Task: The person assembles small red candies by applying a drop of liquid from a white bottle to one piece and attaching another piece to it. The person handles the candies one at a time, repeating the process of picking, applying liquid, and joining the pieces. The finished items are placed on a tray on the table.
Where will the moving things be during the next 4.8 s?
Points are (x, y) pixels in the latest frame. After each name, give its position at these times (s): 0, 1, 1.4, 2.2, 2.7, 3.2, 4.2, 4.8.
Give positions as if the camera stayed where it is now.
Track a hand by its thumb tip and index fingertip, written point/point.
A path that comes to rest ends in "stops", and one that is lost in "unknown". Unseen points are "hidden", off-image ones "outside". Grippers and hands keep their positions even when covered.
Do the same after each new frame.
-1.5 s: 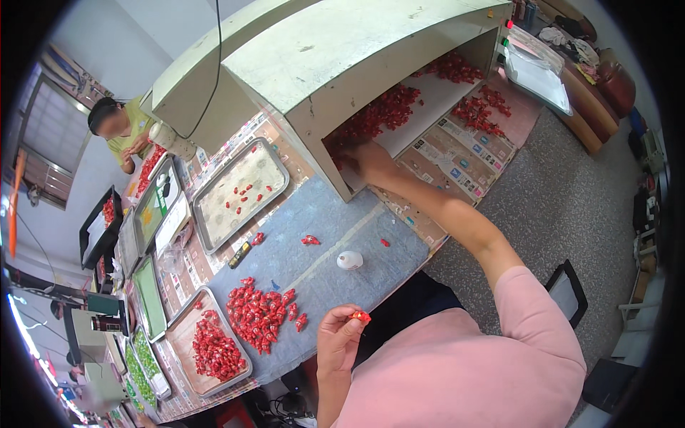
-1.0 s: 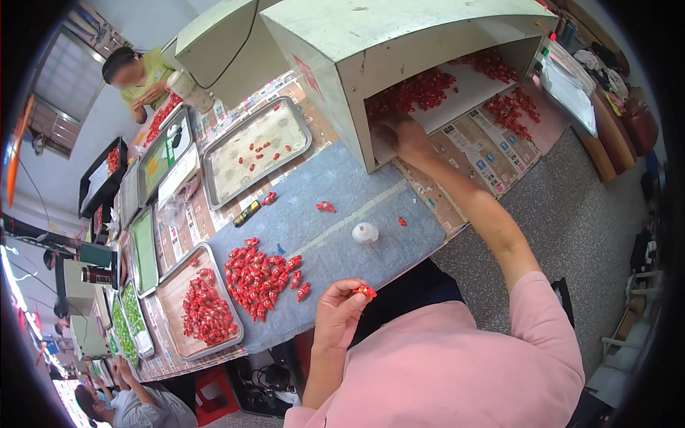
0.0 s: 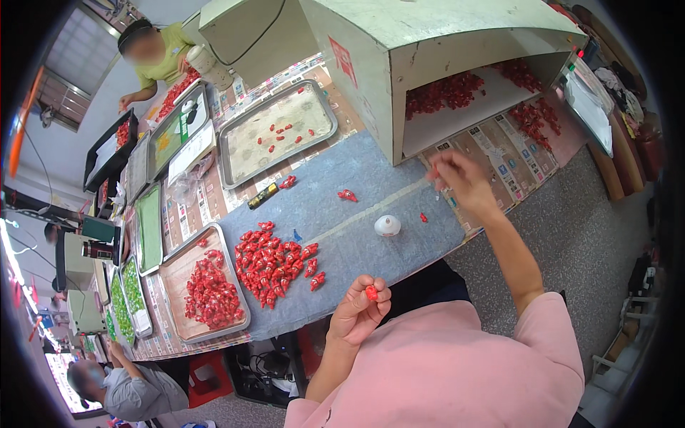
red and gold candy body: (371, 293) (382, 293) (386, 294) (385, 298) (380, 299) (381, 303) (372, 302) (367, 300)
small red candy piece: hidden (388, 290) (394, 295) (392, 300) (387, 299) (387, 303) (377, 301) (375, 302)
left hand: (361, 298)/(366, 282) (374, 298)/(375, 286) (383, 301)/(378, 290) (382, 305)/(377, 295) (381, 308)/(373, 299) (382, 310)/(375, 302) (373, 312)/(364, 303) (370, 308)/(361, 296)
right hand: (438, 166)/(430, 165) (399, 293)/(394, 286) (403, 294)/(401, 287) (403, 302)/(402, 297) (398, 302)/(394, 294) (394, 304)/(394, 299) (387, 305)/(384, 297) (388, 300)/(388, 292)

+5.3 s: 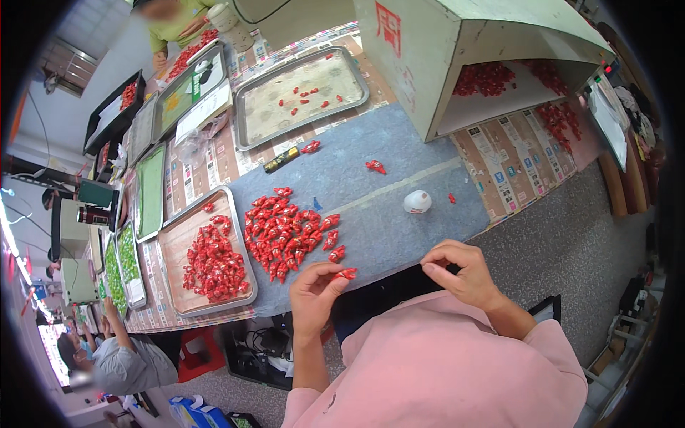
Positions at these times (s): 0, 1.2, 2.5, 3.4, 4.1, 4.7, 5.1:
white glue bottle: (417, 202) (417, 202) (430, 217) (449, 261) stops
red and gold candy body: (345, 274) hidden (317, 268) stops
red and gold candy body: (376, 167) (376, 167) (383, 269) (385, 258) stops
small red candy piece: (353, 273) hidden (325, 268) stops
left hand: (347, 280)/(341, 268) (367, 175)/(369, 163) (380, 274)/(377, 258) (387, 267)/(380, 253) (393, 268)/(383, 256) stops
right hand: (428, 268)/(427, 263) (463, 217)/(464, 206) (425, 228)/(427, 203) (433, 279)/(447, 249) (429, 277)/(443, 250) stops

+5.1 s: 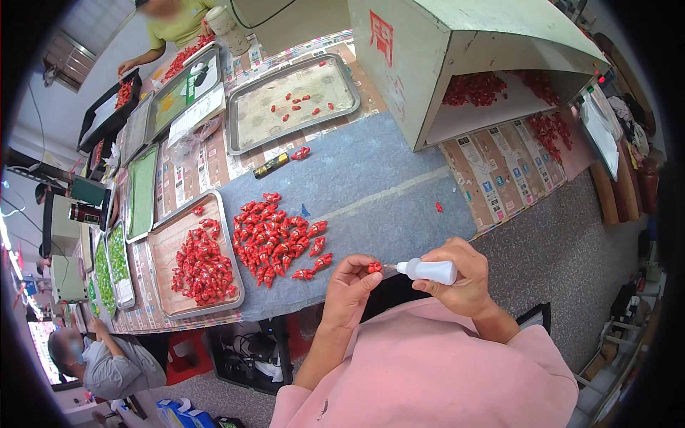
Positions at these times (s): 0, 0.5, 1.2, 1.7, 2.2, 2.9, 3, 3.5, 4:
white glue bottle: (429, 272) (431, 274) (430, 275) (432, 276) (435, 271) (385, 225) stops
small red candy piece: (439, 207) (439, 207) (439, 207) (439, 207) (439, 207) (439, 207) (439, 207) (418, 238) (392, 273)
left hand: (379, 277)/(370, 265) (378, 279)/(370, 265) (379, 279)/(371, 265) (380, 280)/(371, 266) (380, 280)/(372, 266) (364, 278)/(359, 263) (365, 277)/(361, 262) (370, 277)/(368, 261) (386, 285)/(378, 272)
right hand: (413, 286)/(425, 261) (415, 289)/(427, 264) (414, 290)/(426, 267) (416, 290)/(427, 266) (418, 287)/(432, 261) (380, 240)/(386, 215) (392, 239)/(394, 214) (437, 216)/(433, 208) (399, 271)/(394, 268)

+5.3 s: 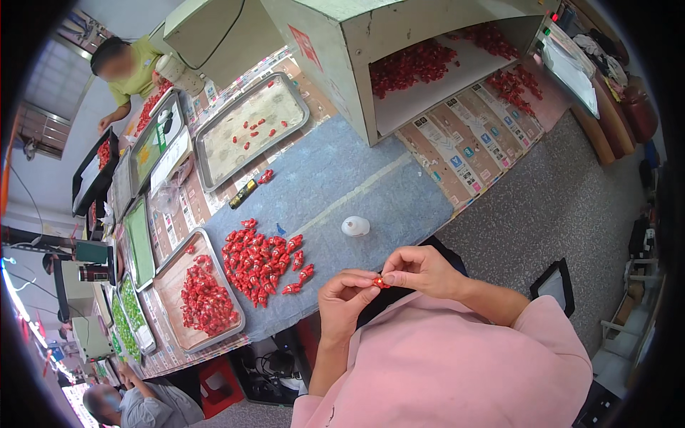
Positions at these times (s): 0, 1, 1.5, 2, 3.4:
red and gold candy body: (379, 281) (378, 284) (374, 282) (371, 285) (364, 277)
small red candy piece: (385, 285) (386, 285) (381, 283) (377, 285) (371, 273)
left hand: (378, 290)/(369, 283) (377, 293)/(368, 283) (371, 290)/(364, 275) (366, 291)/(363, 280) (360, 279)/(357, 272)
right hand: (388, 279)/(387, 277) (395, 286)/(390, 279) (390, 280)/(383, 273) (384, 280)/(380, 277) (380, 271)/(375, 267)

